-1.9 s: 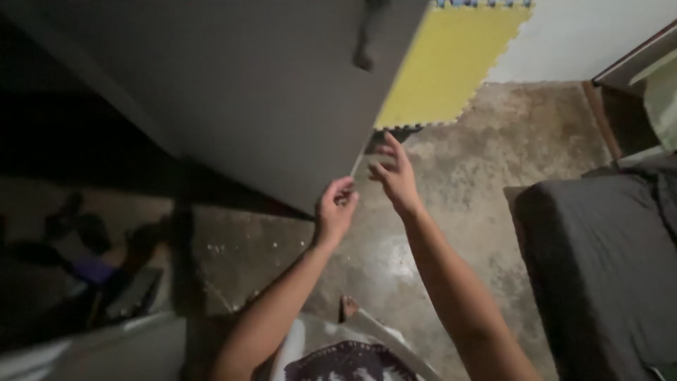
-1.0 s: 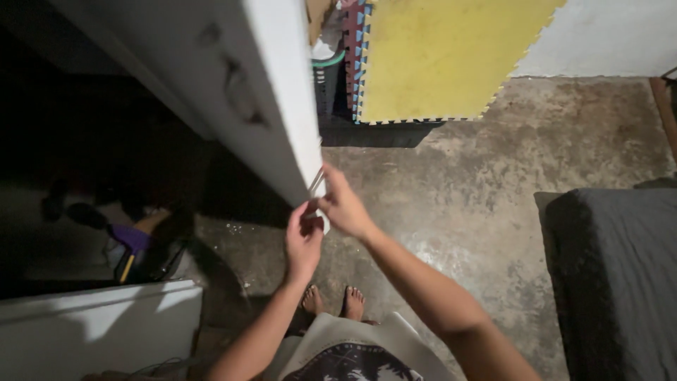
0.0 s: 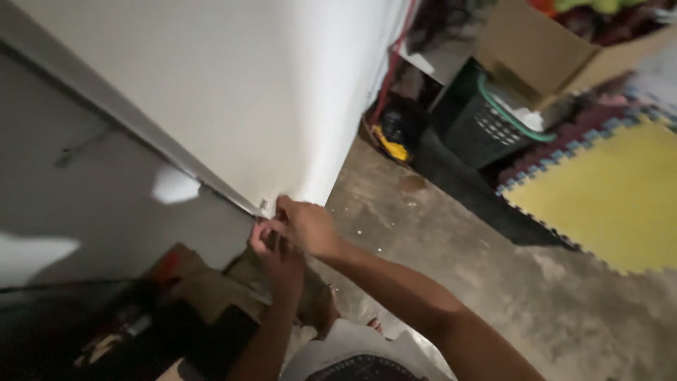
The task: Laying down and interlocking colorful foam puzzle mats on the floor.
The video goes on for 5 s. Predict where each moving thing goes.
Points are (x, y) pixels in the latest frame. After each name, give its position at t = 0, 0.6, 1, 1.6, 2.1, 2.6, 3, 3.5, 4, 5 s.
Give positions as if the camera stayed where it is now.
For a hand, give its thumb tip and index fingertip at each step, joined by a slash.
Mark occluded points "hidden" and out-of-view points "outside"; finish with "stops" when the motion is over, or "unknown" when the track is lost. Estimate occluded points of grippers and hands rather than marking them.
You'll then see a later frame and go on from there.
white door: (238, 90) (241, 59) (245, 58) (321, 146) stops
left hand: (292, 237)/(267, 223) (216, 180)/(188, 172) (210, 168)/(184, 155) (392, 230)/(395, 211) (569, 358)/(576, 344) outside outside outside outside outside
right hand: (267, 224)/(282, 214) (184, 166)/(195, 162) (192, 162)/(190, 147) (403, 230)/(400, 220) outside/(607, 374) outside outside outside outside outside

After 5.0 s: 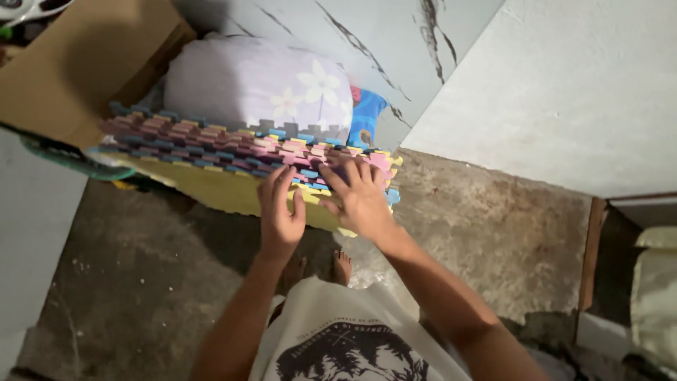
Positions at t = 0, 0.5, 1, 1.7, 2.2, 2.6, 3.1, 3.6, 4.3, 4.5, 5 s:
yellow foam puzzle mat: (227, 193) (235, 191) (237, 209) (344, 327) outside outside (369, 366) (369, 357) (372, 364) stops
left hand: (299, 192)/(294, 169) (280, 196)/(275, 170) (284, 225)/(280, 198) (340, 353)/(356, 343) outside outside (323, 357)/(335, 370) (324, 347)/(332, 353) (318, 379)/(333, 379) outside/(340, 380) (276, 283)/(278, 256)
right hand: (322, 203)/(322, 166) (326, 212)/(310, 187) (321, 247)/(317, 236) outside outside outside outside outside outside outside/(346, 375) (308, 306)/(325, 288)

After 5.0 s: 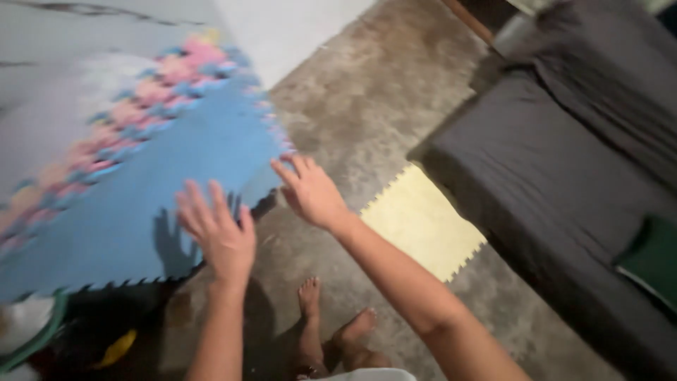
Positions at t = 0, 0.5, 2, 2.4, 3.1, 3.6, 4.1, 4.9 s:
blue foam puzzle mat: (159, 196) (159, 196) (292, 194) (402, 230) (507, 328) (513, 302) (472, 294) (469, 293)
left hand: (245, 209)/(213, 183) (167, 190)/(116, 160) (272, 203)/(265, 200) (432, 255)/(434, 254) (560, 346)/(572, 346) (549, 343)/(575, 339) (478, 341)/(496, 340) (453, 340)/(471, 342)
right hand: (287, 193)/(272, 160) (182, 161)/(137, 129) (322, 182)/(317, 179) (483, 263)/(483, 262) outside/(617, 380) (592, 374)/(602, 361) (506, 367)/(510, 352) (479, 364)/(484, 352)

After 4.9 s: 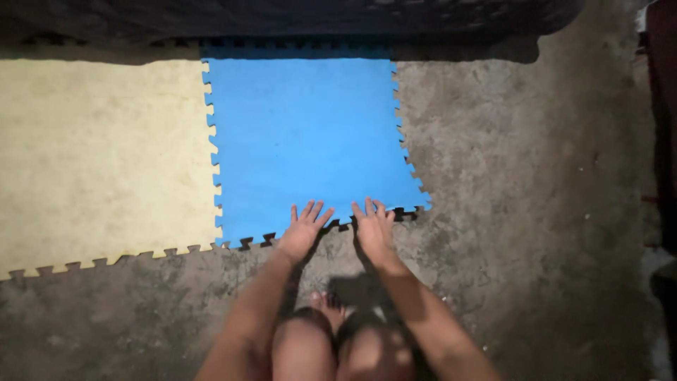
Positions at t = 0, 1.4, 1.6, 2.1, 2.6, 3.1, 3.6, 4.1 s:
left hand: (310, 230)/(332, 207) (319, 242)/(339, 223) (319, 239)/(340, 220) (312, 237)/(326, 214) (246, 145)/(218, 120) (243, 155)/(222, 136) (257, 166)/(243, 143) (272, 209)/(257, 179)
right hand: (361, 221)/(354, 201) (361, 231)/(358, 217) (361, 228)/(357, 214) (363, 233)/(350, 218) (392, 167)/(400, 149) (386, 159)/(403, 140) (353, 169)/(363, 147) (323, 189)/(327, 157)

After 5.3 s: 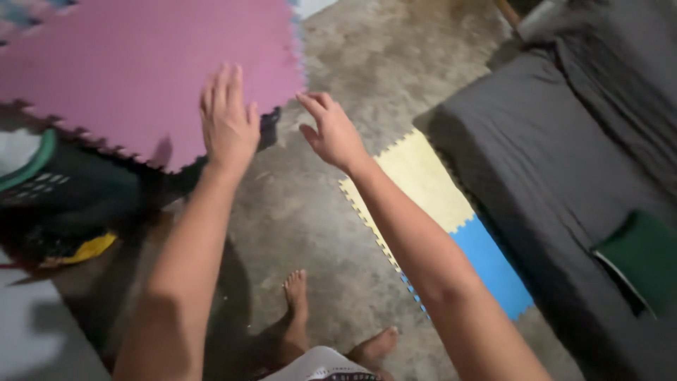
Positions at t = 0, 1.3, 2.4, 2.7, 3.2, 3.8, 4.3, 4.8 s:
pink foam puzzle mat: (159, 74) (150, 71) (413, 198) (404, 223) (357, 241) (334, 251) (330, 252) (330, 259)
left hand: (254, 107)/(235, 67) (127, 54)/(127, 40) (389, 184)/(400, 181) (381, 232)/(391, 227) (313, 264)/(326, 259) (282, 282)/(294, 275) (277, 286)/(290, 275) (275, 291)/(290, 276)
right hand: (302, 129)/(298, 94) (186, 28)/(163, 14) (434, 210)/(430, 204) (412, 264)/(411, 246) (335, 294)/(340, 276) (303, 308)/(305, 289) (301, 304)/(301, 288) (298, 303)/(298, 287)

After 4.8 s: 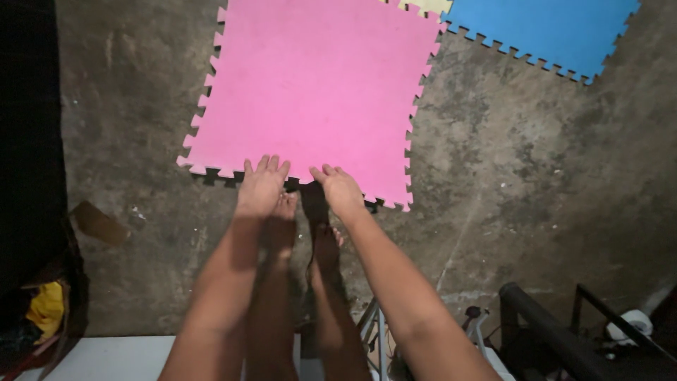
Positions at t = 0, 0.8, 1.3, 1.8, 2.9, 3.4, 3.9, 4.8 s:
left hand: (283, 196)/(286, 162) (273, 183)/(282, 168) (281, 179)/(294, 156) (289, 180)/(309, 147) unknown
right hand: (328, 184)/(311, 165) (323, 190)/(308, 172) (325, 188)/(312, 165) (339, 189)/(333, 154) unknown

